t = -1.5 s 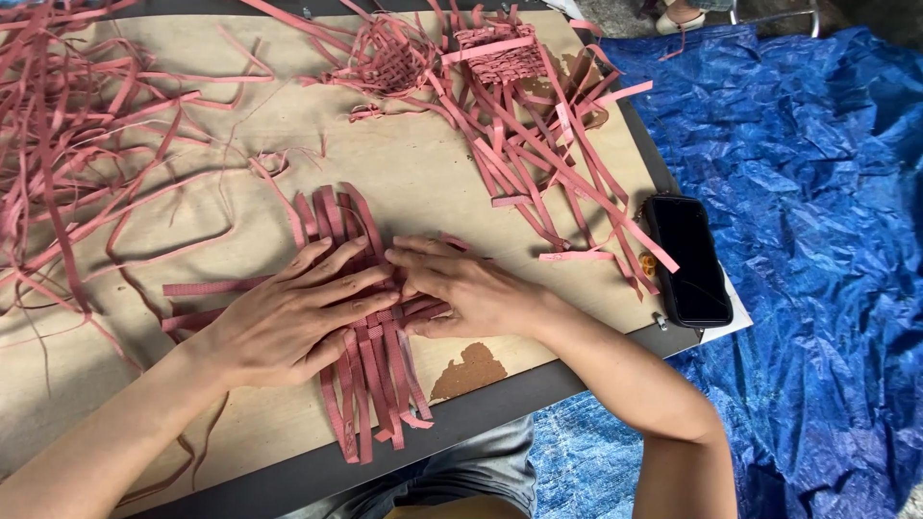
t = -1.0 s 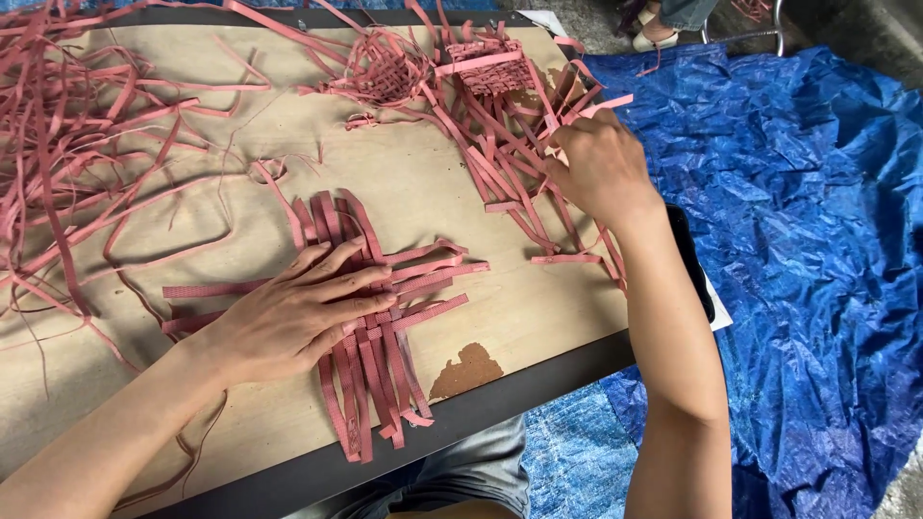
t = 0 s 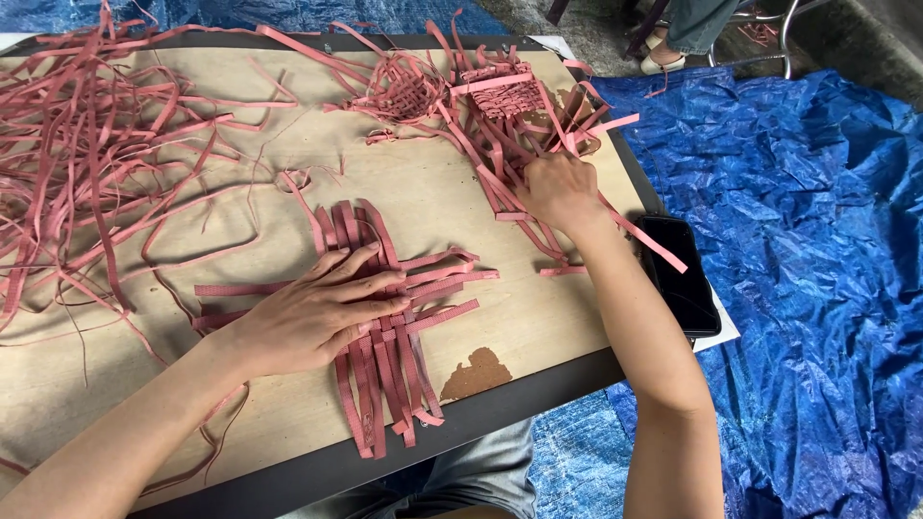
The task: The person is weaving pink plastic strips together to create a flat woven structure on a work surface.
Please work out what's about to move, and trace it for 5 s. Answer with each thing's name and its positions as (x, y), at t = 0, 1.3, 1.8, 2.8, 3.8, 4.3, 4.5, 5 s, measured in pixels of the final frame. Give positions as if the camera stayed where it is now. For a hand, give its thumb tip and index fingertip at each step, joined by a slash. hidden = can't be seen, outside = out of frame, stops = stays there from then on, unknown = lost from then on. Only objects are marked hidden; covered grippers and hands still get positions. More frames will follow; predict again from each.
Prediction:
pink plastic strip with a bent end: hidden hidden hidden (490, 222) (415, 380) (421, 386) (420, 389) (425, 356)
right hand: (526, 183)/(540, 192) (502, 193)/(523, 191) (553, 162)/(530, 151) (512, 231)/(503, 231) (432, 379)/(430, 380) (460, 375)/(455, 382) (447, 382)/(441, 383) (464, 351)/(448, 359)

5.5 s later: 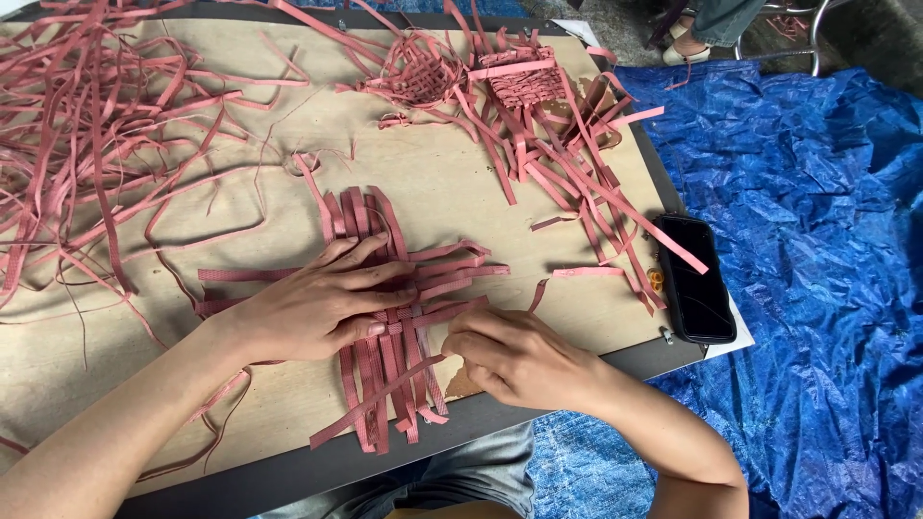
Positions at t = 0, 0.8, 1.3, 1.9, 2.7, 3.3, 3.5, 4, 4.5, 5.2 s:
pink plastic strip with a bent end: (440, 358) (452, 415) (454, 419) (456, 421) (425, 412) (452, 381) (452, 412) (443, 398) (494, 318) (472, 346)
left hand: (378, 326)/(414, 300) (382, 338)/(413, 299) (384, 338)/(415, 296) (385, 338)/(414, 296) (390, 364)/(408, 291) (385, 351)/(410, 293) (387, 353)/(407, 293) (390, 372)/(407, 292) (394, 358)/(406, 291) (396, 342)/(404, 297)
right hand: (473, 351)/(452, 351) (433, 432)/(427, 426) (406, 440)/(417, 429) (411, 420)/(415, 418) (391, 401)/(413, 392) (467, 385)/(424, 351) (432, 466)/(414, 406) (407, 398)/(417, 381) (484, 330)/(456, 357) (453, 367)/(431, 367)

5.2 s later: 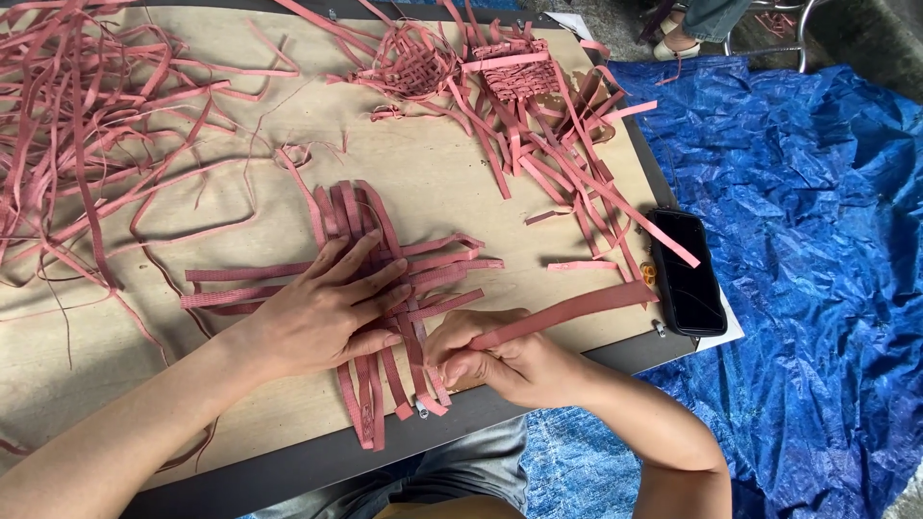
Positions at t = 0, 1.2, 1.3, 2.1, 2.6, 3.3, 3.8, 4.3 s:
pink plastic strip with a bent end: (476, 343) (407, 398) (408, 398) (354, 369) (350, 361) (336, 367) (332, 341) (343, 328)
left hand: (395, 339)/(403, 293) (395, 334)/(405, 288) (393, 334)/(406, 289) (395, 328)/(409, 295) (391, 356)/(407, 299) (374, 323)/(413, 297) (349, 301)/(404, 263) (376, 368)/(361, 356)
right hand: (457, 364)/(435, 365) (413, 383)/(387, 360) (416, 387)/(390, 362) (417, 343)/(425, 337) (416, 334)/(429, 335) (373, 368)/(356, 362) (388, 333)/(375, 323) (402, 333)/(384, 327)

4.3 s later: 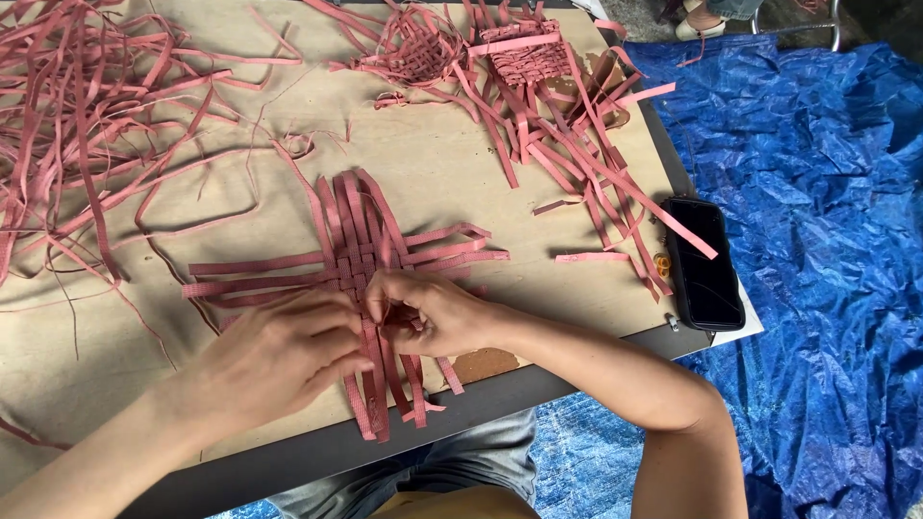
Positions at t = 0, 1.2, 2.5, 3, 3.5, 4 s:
pink plastic strip with a bent end: (339, 324) (342, 329) (350, 326) (345, 302) (345, 302) hidden
left hand: (373, 364)/(358, 352) (357, 392)/(346, 389) (383, 411)/(371, 378) (352, 315)/(348, 327) (347, 329)/(380, 291) (332, 339)/(347, 341)
right hand: (401, 329)/(382, 322) (393, 343)/(386, 339) (398, 335)/(396, 333) (391, 353)/(386, 350) (371, 349)/(376, 336) (378, 368)/(367, 341)

